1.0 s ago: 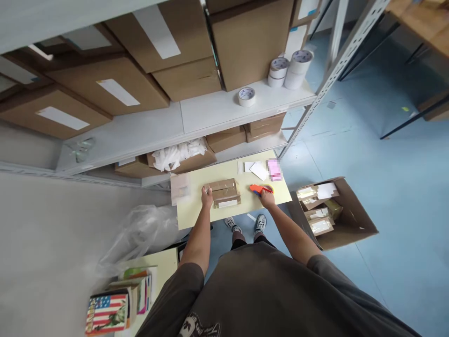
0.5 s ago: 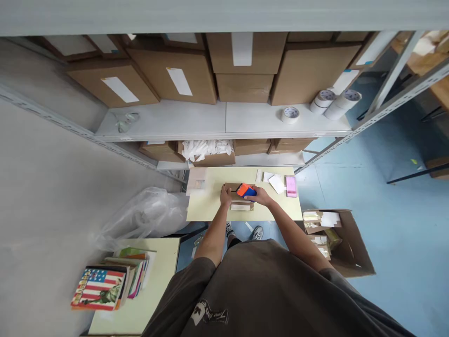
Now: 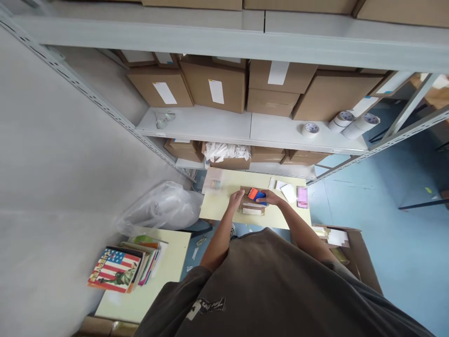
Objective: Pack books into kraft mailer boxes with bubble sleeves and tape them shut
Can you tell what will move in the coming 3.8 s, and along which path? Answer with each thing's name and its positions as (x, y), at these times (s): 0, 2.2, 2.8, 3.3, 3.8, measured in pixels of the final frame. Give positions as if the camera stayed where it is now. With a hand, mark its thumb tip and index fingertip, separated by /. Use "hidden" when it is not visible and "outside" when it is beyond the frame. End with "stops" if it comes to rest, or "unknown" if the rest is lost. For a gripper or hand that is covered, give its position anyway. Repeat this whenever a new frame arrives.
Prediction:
orange and blue tape dispenser: (257, 196) (256, 195) (282, 201) (286, 205) (287, 209)
right hand: (255, 200)/(260, 199) (252, 198)/(260, 196) (278, 203)/(284, 200) (282, 208)/(283, 208) (263, 194)/(263, 197)

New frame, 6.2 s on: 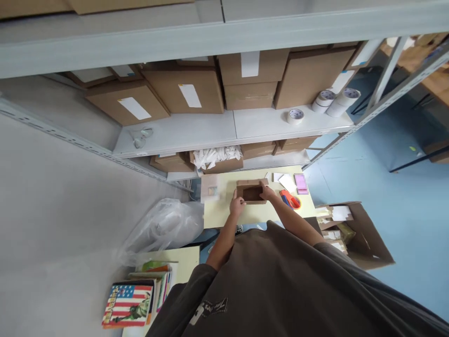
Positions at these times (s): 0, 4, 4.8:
book in bubble sleeve: (210, 188) (255, 189) (248, 194)
right hand: (261, 194)/(262, 183) (261, 187)/(259, 180) (254, 194)/(251, 190)

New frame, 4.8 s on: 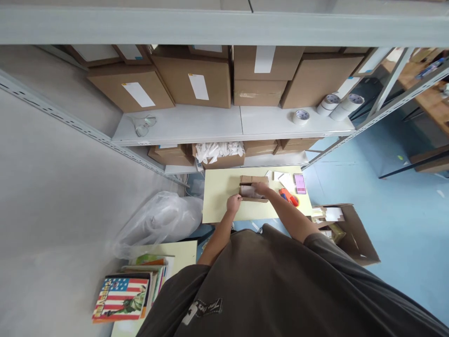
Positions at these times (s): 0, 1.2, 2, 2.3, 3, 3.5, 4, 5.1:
orange and blue tape dispenser: (289, 198) (289, 198) (289, 198) (289, 198) (289, 195) (289, 193) (263, 194) (267, 195)
left hand: (241, 199)/(243, 198) (237, 194)/(235, 188) (236, 195)/(237, 186) (239, 190)/(238, 185) (242, 190)/(241, 188) (244, 192)/(243, 191) (244, 191)/(245, 189) (229, 190)/(230, 192)
right hand: (255, 191)/(252, 186) (260, 192)/(259, 183) (260, 191)/(259, 182) (258, 192)/(258, 184) (289, 200)/(289, 196) (287, 198)/(287, 196) (261, 197)/(262, 193) (266, 197)/(273, 197)

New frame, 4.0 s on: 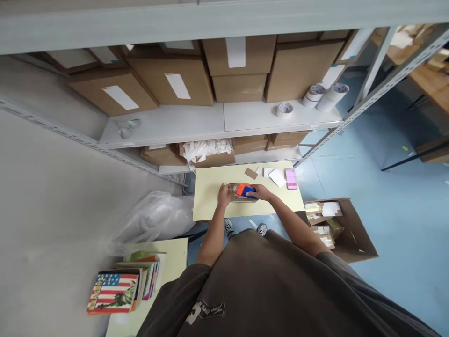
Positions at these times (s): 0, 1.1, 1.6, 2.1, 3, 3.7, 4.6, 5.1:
small kraft cardboard box: (241, 193) (241, 194) (241, 194) (241, 193) (251, 192) (233, 191) (249, 192) (234, 190)
orange and blue tape dispenser: (246, 191) (252, 191) (251, 192) (252, 191) (268, 192) (250, 188) (272, 193) (252, 190)
left hand: (231, 189)/(232, 187) (216, 188)/(217, 190) (224, 190)/(225, 193) (228, 191)/(226, 190) (237, 190)/(239, 192) (219, 188)/(222, 192) (240, 186)/(242, 185) (220, 183)/(223, 184)
right hand: (245, 194)/(247, 191) (250, 194)/(258, 194) (249, 195)/(255, 193) (249, 192)/(256, 193) (266, 192)/(275, 193) (248, 188)/(257, 189) (269, 193)/(278, 194) (249, 189)/(257, 192)

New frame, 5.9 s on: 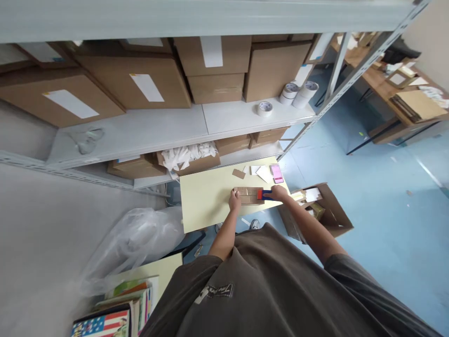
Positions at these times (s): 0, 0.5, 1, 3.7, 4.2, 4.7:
small kraft cardboard box: (248, 196) (239, 194) (223, 196) (224, 187) stops
orange and blue tape dispenser: (267, 195) (263, 193) (232, 193) (262, 192) stops
left hand: (237, 192)/(235, 190) (224, 191)/(225, 192) (216, 189)/(214, 187) (218, 198)/(216, 192) unknown
right hand: (265, 195)/(272, 194) (260, 192)/(269, 192) (228, 195)/(236, 190) (237, 195)/(235, 191) (263, 176)/(266, 171) (268, 174)/(267, 173)

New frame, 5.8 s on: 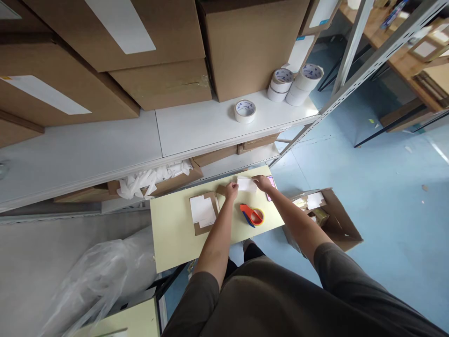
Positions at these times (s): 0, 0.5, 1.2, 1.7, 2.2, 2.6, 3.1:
white shipping label: (246, 184) (247, 184) (246, 184) (233, 191) (224, 193) (215, 194) (197, 199)
left hand: (237, 185)/(238, 185) (238, 185)/(238, 184) (237, 186)/(238, 189) (222, 189)/(223, 190) (210, 193)/(213, 193) (202, 199)/(206, 198) (192, 202)/(193, 203)
right hand: (254, 181)/(250, 179) (256, 191)/(257, 183) (261, 187)/(259, 176) (245, 186)/(241, 182) (234, 186)/(236, 185) (235, 184)/(237, 185) (247, 188)/(241, 183)

